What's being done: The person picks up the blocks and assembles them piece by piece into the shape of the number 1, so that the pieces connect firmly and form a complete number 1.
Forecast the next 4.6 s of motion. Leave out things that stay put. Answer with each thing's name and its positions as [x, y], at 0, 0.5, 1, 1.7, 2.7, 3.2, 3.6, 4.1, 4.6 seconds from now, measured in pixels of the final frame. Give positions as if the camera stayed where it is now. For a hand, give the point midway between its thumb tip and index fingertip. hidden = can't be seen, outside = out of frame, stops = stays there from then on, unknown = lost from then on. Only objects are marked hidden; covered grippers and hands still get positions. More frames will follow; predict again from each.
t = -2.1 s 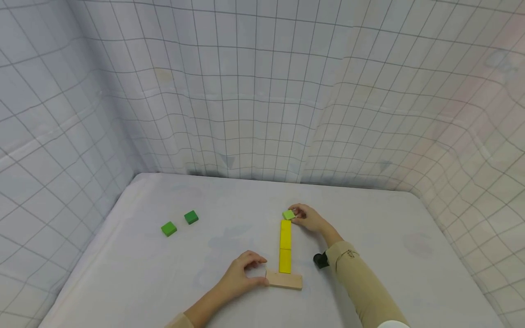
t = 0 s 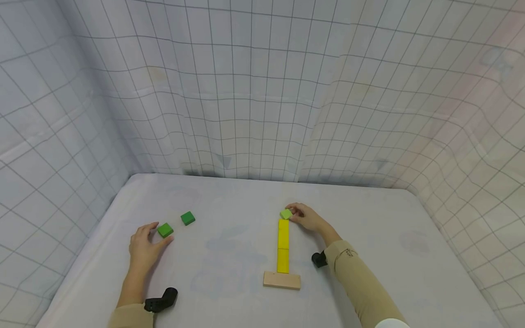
grass-green square block: [165, 231] [165, 230] [165, 230] [190, 224] [240, 214] [257, 214] [265, 215] [271, 215] [275, 216]
left hand: [157, 230] [156, 232] [155, 232] [180, 225] [231, 215] [248, 215] [256, 216] [263, 215] [266, 217]

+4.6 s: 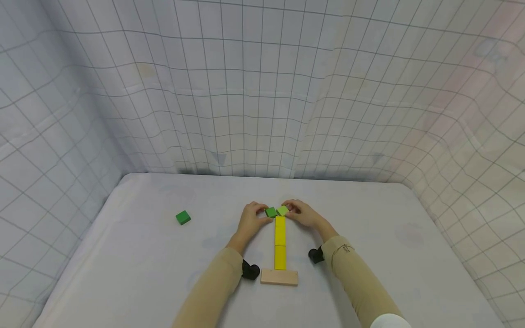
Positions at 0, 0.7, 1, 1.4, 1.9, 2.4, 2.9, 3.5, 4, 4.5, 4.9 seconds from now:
left hand: [262, 214] [262, 213] [263, 213] [263, 213] [263, 212] [263, 213] [261, 211] [239, 208] [215, 208] [191, 209] [179, 211]

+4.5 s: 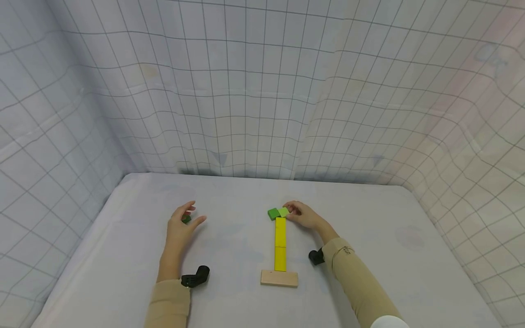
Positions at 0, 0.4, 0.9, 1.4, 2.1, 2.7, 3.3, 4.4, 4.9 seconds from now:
dark green square block: [185, 219] [185, 219] [185, 219] [185, 219] [183, 217] [186, 216] [204, 211] [247, 213] [259, 217]
left hand: [192, 209] [180, 211] [174, 215] [174, 217] [174, 218] [177, 216] [195, 212] [239, 213] [250, 218]

